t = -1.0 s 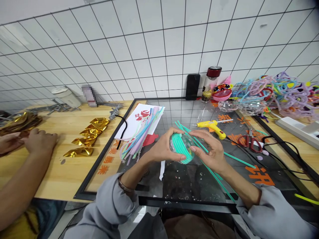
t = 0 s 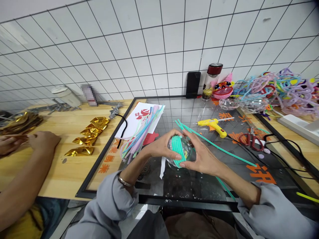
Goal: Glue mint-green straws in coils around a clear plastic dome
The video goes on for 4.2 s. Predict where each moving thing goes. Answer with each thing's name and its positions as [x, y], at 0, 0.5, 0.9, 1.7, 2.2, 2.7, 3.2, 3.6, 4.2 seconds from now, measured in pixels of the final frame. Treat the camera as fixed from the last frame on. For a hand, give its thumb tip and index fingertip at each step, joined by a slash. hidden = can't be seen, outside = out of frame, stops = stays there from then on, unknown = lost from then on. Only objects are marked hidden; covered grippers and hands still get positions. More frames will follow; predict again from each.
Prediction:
yellow hot glue gun: [212, 123] [212, 123] [210, 123] [210, 119] [205, 125] stops
right hand: [180, 164]/[182, 130] [200, 130]/[202, 118] [204, 124]/[217, 121] [210, 125]/[214, 120] [206, 131]/[211, 128] stops

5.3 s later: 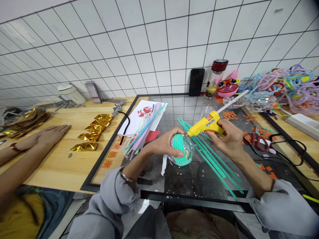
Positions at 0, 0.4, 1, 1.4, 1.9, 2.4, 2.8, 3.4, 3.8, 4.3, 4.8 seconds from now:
yellow hot glue gun: [207, 123] [207, 124] [207, 124] [207, 124] [207, 124] [208, 123] [208, 124] [207, 123] [208, 121] [214, 123] [215, 125]
right hand: [207, 130]/[213, 128] [207, 130]/[213, 128] [208, 131]/[213, 128] [208, 131]/[213, 128] [208, 130]/[213, 128] [209, 129]/[214, 128] [208, 130]/[214, 128] [206, 131]/[212, 128] [206, 130]/[212, 130] [210, 127]/[218, 130] [188, 134]/[181, 135]

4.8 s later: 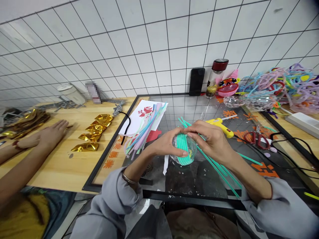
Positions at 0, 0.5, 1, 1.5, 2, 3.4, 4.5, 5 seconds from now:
yellow hot glue gun: [218, 124] [218, 124] [218, 124] [218, 124] [218, 124] [218, 124] [215, 124] [214, 118]
left hand: [187, 156]/[188, 136] [188, 156]/[188, 139] [188, 156]/[188, 139] [188, 157]/[189, 138] [189, 157]/[189, 140] [189, 163]/[189, 138] [186, 158]/[186, 135] [184, 152]/[183, 131]
right hand: [190, 133]/[183, 134] [189, 136]/[188, 138] [189, 137]/[188, 141] [189, 140]/[187, 143] [188, 140]/[188, 143] [190, 137]/[189, 142] [220, 131]/[220, 129] [214, 130]/[212, 126]

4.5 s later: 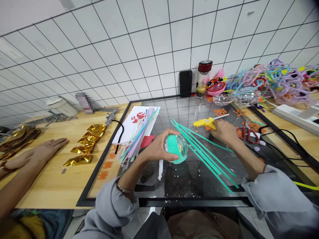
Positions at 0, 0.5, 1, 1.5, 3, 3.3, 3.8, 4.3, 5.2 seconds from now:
yellow hot glue gun: [207, 123] [203, 118] [200, 127] [199, 128] [198, 127] [199, 127] [198, 127] [197, 128] [196, 129]
left hand: [179, 160]/[178, 137] [177, 155]/[175, 134] stops
right hand: [213, 129]/[213, 127] [205, 129]/[203, 126] [200, 136]/[202, 140] [200, 136]/[201, 141] [200, 139]/[202, 139] [200, 139]/[202, 139] [199, 141]/[201, 139] [199, 142]/[202, 140] [198, 143]/[199, 142]

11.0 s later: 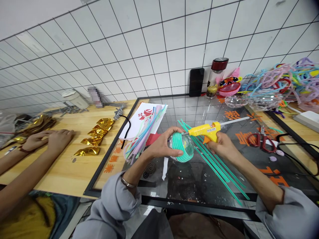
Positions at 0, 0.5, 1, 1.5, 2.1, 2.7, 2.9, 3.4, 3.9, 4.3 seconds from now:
yellow hot glue gun: [207, 130] [207, 130] [212, 126] stops
left hand: [184, 155]/[182, 135] [183, 155]/[182, 135] [183, 155]/[182, 136] [187, 161]/[185, 137] [188, 164]/[189, 137] [189, 165]/[190, 138] [189, 165]/[190, 140] stops
right hand: [207, 145]/[210, 143] [208, 144]/[210, 143] [210, 141]/[211, 139] [212, 130]/[215, 133] [199, 139]/[193, 138] [196, 143]/[189, 143] [196, 143]/[188, 143] [197, 145]/[188, 145] [197, 146]/[188, 147] [200, 141]/[196, 140]

